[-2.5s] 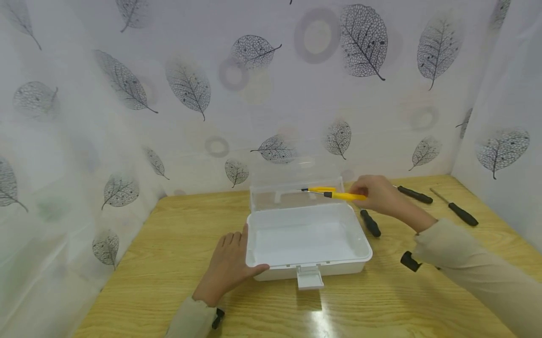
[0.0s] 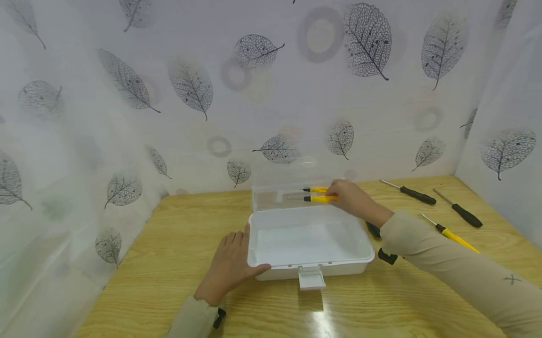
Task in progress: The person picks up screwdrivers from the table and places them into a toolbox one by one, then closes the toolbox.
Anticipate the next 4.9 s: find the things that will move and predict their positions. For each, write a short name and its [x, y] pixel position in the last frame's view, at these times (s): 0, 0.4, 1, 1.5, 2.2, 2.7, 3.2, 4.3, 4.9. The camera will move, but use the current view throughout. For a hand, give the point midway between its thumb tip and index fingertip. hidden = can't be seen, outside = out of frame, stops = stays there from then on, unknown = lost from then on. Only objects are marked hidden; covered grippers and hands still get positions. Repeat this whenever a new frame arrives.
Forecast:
right hand: [328, 200] [328, 200] [328, 199] [330, 197] [339, 191] [360, 185] [386, 183] [428, 198] [442, 208]

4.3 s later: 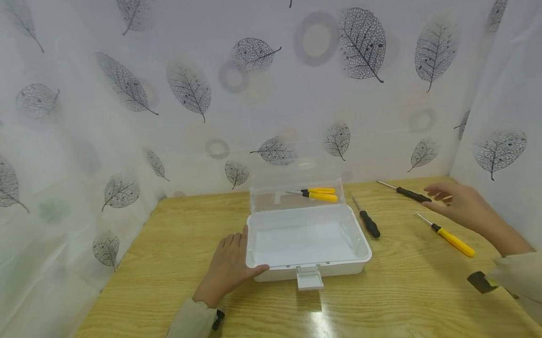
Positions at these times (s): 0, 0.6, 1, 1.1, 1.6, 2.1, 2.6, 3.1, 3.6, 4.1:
right hand: [424, 198] [437, 207] [445, 214] [447, 216] [452, 225] [455, 229] [456, 232] [455, 237] stops

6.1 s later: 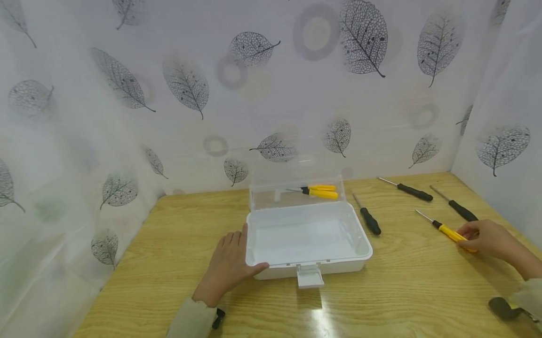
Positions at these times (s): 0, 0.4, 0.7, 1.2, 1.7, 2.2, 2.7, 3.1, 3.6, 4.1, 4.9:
yellow-handled screwdriver: hidden [447, 231] [448, 230] [447, 227] [444, 219] [441, 212] [433, 206] [426, 202] [414, 197] [402, 192] [378, 188]

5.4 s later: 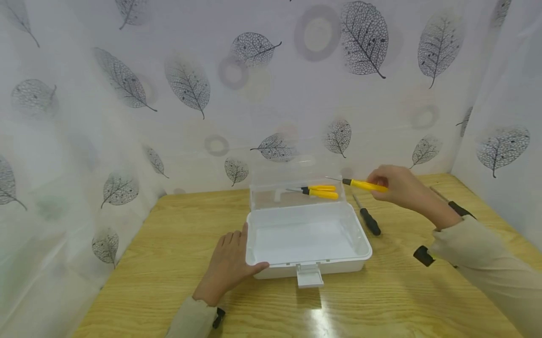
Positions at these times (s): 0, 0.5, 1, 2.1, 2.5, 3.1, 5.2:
yellow-handled screwdriver: [360, 184] [347, 183] [335, 184] [318, 193] [317, 195] stops
right hand: [372, 190] [358, 188] [346, 188] [329, 195] [326, 198] stops

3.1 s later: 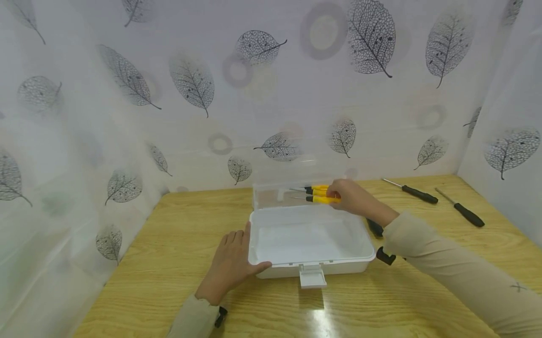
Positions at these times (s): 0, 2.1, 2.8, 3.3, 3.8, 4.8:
right hand: [329, 203] [330, 201] [334, 199] [353, 188] [372, 188] [373, 211]

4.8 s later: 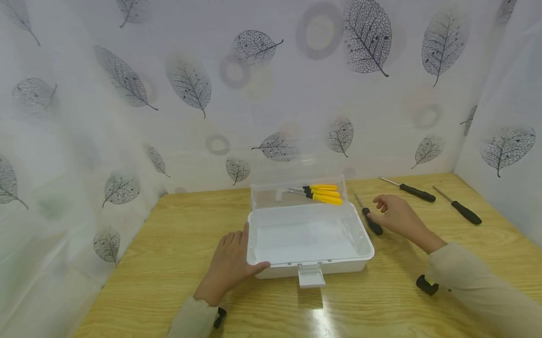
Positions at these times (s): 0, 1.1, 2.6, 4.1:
right hand: [371, 210] [370, 216] [373, 222] [381, 226]

